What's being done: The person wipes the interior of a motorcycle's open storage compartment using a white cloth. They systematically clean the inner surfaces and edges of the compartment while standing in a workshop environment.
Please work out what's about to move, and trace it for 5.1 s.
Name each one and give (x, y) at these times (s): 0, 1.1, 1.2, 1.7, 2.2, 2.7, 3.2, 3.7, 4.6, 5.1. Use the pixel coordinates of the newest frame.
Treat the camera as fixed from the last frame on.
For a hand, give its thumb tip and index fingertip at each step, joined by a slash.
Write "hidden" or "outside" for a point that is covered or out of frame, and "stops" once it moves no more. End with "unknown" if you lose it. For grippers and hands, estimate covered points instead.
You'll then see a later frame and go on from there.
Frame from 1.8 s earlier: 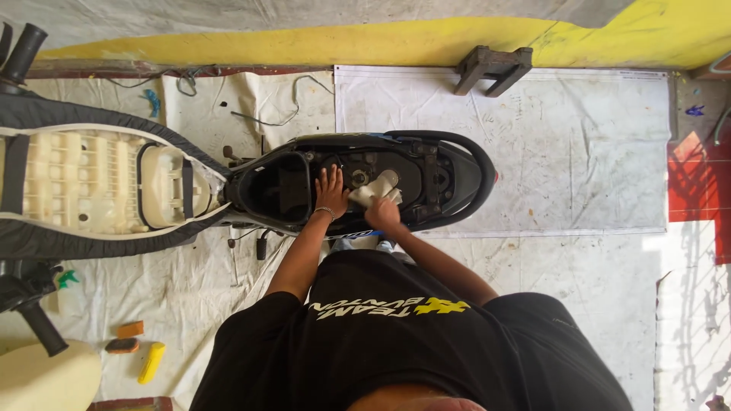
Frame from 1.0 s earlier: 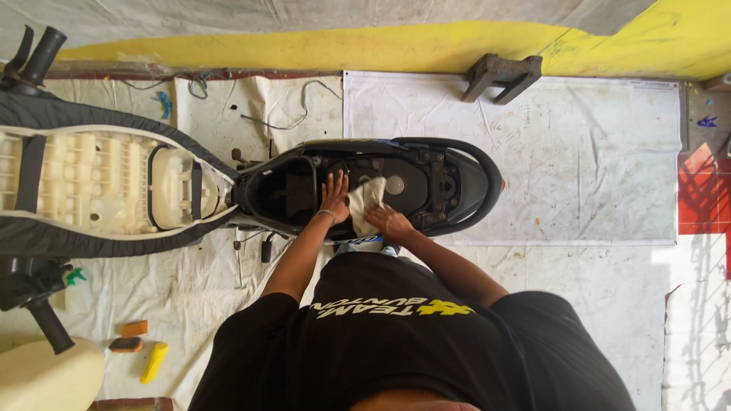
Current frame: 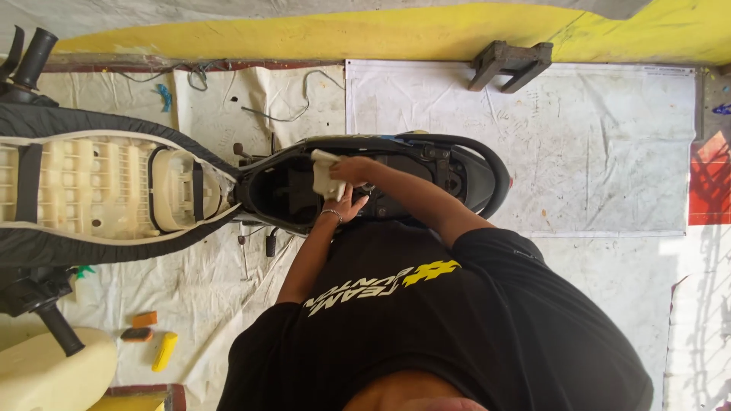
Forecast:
white cloth: (327, 175) (410, 199) (404, 204) (356, 188) (355, 188) (392, 213) (388, 152) (356, 196) (356, 165) (392, 194)
left hand: (367, 198)/(351, 176) (370, 205)/(350, 181) (367, 204)/(348, 179) (353, 205)/(347, 182) (335, 181)/(335, 173) (364, 184)/(352, 167) (357, 185)/(348, 172) (345, 166)/(341, 157) (336, 166)/(334, 177) (365, 182)/(354, 164)
right hand: (348, 182)/(333, 180) (406, 218)/(415, 205) (391, 221)/(401, 209) (360, 188)/(365, 184) (361, 215)/(346, 199) (414, 224)/(392, 219) (391, 144)/(384, 127) (373, 217)/(353, 210) (358, 189)/(356, 179) (411, 211)/(396, 197)

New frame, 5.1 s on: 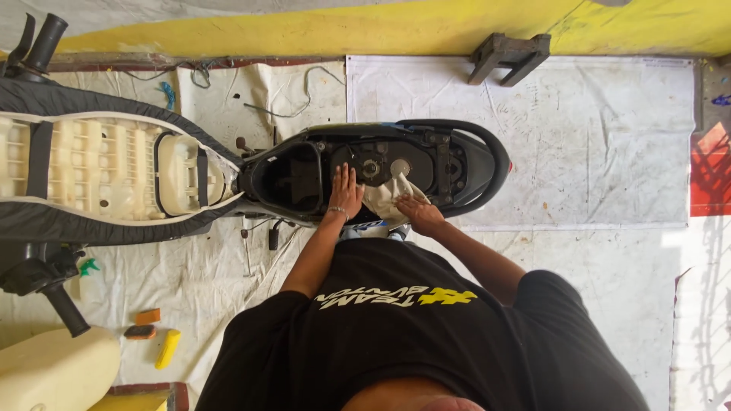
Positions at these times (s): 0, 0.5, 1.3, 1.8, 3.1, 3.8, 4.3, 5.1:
white cloth: (391, 198) (330, 112) (396, 204) (335, 152) (305, 135) (408, 166) (365, 169) (406, 166)
right hand: (409, 215)/(395, 201) (357, 134)/(336, 100) (414, 211)/(405, 208) (356, 161)/(338, 156) (339, 151)/(318, 137) (409, 188)/(414, 170) (372, 165)/(369, 161) (414, 195)/(416, 171)

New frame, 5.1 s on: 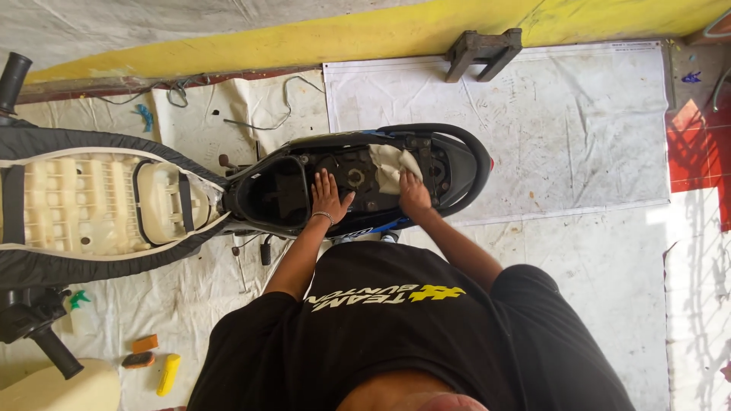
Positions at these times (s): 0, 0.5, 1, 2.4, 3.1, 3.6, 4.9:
white cloth: (392, 167) (351, 192) (407, 148) (347, 184) (332, 194) (334, 154) (332, 171)
left hand: (354, 193)/(331, 172) (346, 157)/(349, 161) (412, 153)/(413, 130) (348, 189)/(344, 175) (331, 212)/(331, 191) (334, 165)/(329, 136) (341, 185)/(345, 160)
right hand: (402, 194)/(402, 170) (351, 190)/(346, 185) (418, 172)/(422, 157) (414, 177)/(416, 168) (417, 175)/(419, 167) (416, 173)/(419, 162) (418, 171)/(417, 159)

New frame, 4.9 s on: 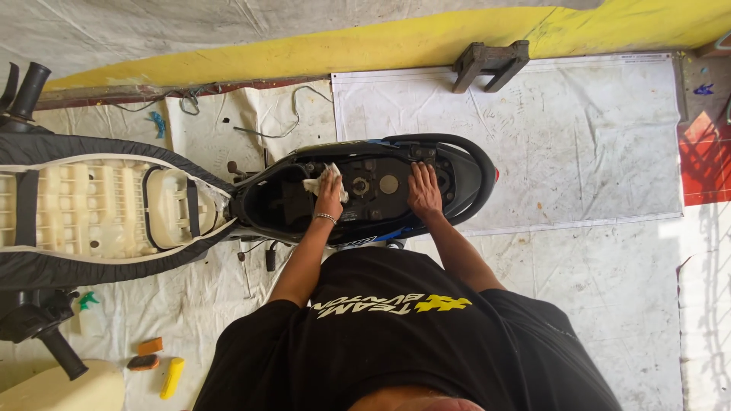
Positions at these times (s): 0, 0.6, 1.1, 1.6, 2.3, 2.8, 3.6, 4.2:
white cloth: (328, 183) (328, 175) (327, 208) (333, 177) (362, 193) (349, 171) (404, 198) (338, 192)
left hand: (337, 196)/(341, 172) (335, 177)/(336, 168) (337, 217)/(338, 198) (341, 188)/(339, 166) (360, 192)/(361, 194) (338, 193)/(332, 185) (352, 205)/(335, 186) (338, 202)/(335, 185)
right hand: (412, 183)/(411, 171) (410, 183)/(409, 172) (410, 185)/(408, 174) (408, 188)/(409, 176) (370, 203)/(371, 179) (363, 172)/(341, 158) (411, 214)/(397, 192) (350, 203)/(331, 187)

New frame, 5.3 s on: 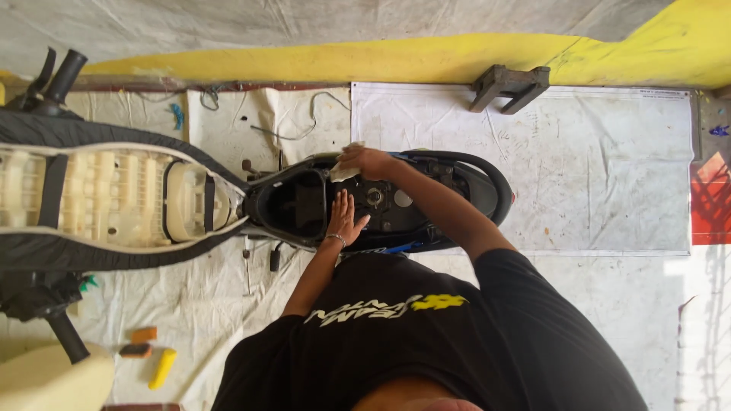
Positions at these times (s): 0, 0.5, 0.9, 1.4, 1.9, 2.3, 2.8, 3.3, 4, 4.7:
white cloth: (346, 166) (392, 179) (423, 199) (407, 222) (386, 176) (421, 206) (362, 214) (429, 176) (346, 218) (387, 181)
left hand: (368, 212)/(349, 188) (369, 216)/(351, 191) (370, 217)/(351, 194) (369, 214)/(352, 190) (367, 215)/(350, 191) (370, 219)/(353, 194) (363, 199)/(364, 191) (423, 179)/(433, 161) (345, 228)/(351, 201) (376, 188)/(393, 180)
right hand: (361, 169)/(335, 165) (409, 190)/(390, 189) (420, 213)/(416, 195) (388, 212)/(399, 206) (394, 185)/(380, 185) (422, 223)/(414, 205) (364, 209)/(360, 207) (426, 210)/(424, 202) (429, 209)/(425, 202) (435, 207)/(431, 201)

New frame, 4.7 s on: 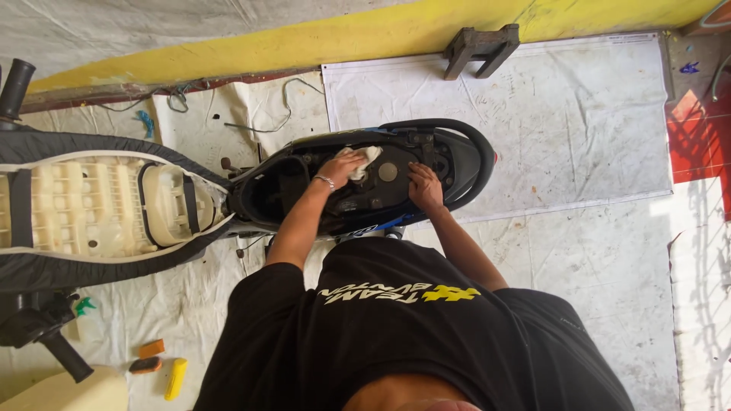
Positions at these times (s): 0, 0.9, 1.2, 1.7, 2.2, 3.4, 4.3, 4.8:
white cloth: (362, 160) (333, 170) (334, 190) (368, 182) (336, 158) (395, 183) (302, 171) (378, 164)
left hand: (352, 169)/(369, 158) (336, 187)/(333, 166) (345, 197)/(342, 195) (366, 179)/(364, 175) (352, 189)/(330, 174) (348, 200)/(329, 178) (342, 192)/(331, 174) (345, 194)/(335, 175)
right hand: (413, 179)/(408, 174) (411, 178)/(407, 175) (409, 176)/(405, 174) (382, 187)/(385, 162) (350, 157)/(345, 147) (377, 204)/(388, 183) (330, 173)/(309, 166) (403, 178)/(390, 161)

